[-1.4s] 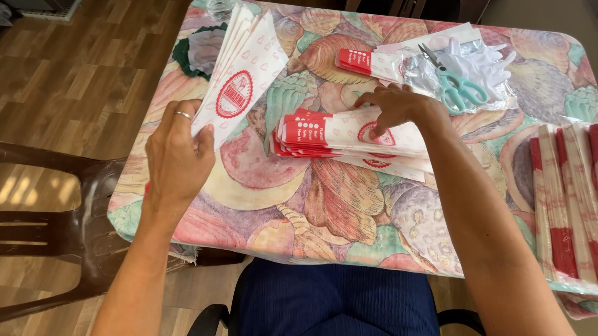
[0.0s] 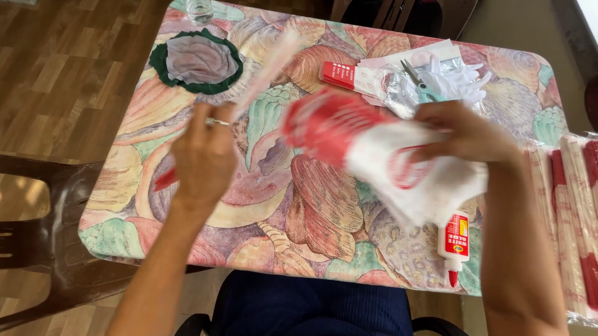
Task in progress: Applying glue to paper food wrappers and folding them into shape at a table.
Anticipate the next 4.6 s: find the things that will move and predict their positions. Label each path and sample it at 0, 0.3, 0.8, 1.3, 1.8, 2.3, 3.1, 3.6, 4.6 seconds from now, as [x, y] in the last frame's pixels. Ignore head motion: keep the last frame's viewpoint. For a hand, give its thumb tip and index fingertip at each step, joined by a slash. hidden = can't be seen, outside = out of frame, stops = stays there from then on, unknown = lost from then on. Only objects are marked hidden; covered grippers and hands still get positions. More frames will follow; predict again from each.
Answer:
thin stack of red and white paper wrappers: [238, 107] [330, 165] hidden hidden hidden hidden hidden hidden hidden
thick stack of red and white paper wrappers: [383, 154] [477, 118] [330, 171] [334, 168] [344, 168] [349, 176] [365, 120] [369, 118] [361, 122]
white glue bottle with red cap: [455, 241] [455, 241] [455, 241] [455, 241] [455, 241] [455, 241] [455, 241] [455, 241] [407, 110]
left hand: [229, 110]/[228, 105] [319, 184]/[334, 172] [242, 187]/[217, 210] [296, 193]/[310, 155] [305, 199]/[315, 147] [303, 199]/[315, 153] [330, 148]/[343, 91] [360, 132]/[365, 99] [347, 125]/[354, 118]
right hand: [415, 157]/[414, 141] [515, 134]/[509, 100] [343, 161]/[328, 139] [343, 217]/[329, 132] [360, 202]/[332, 134] [365, 179]/[357, 141] [396, 113]/[388, 77] [375, 125]/[387, 91] [390, 117]/[417, 108]

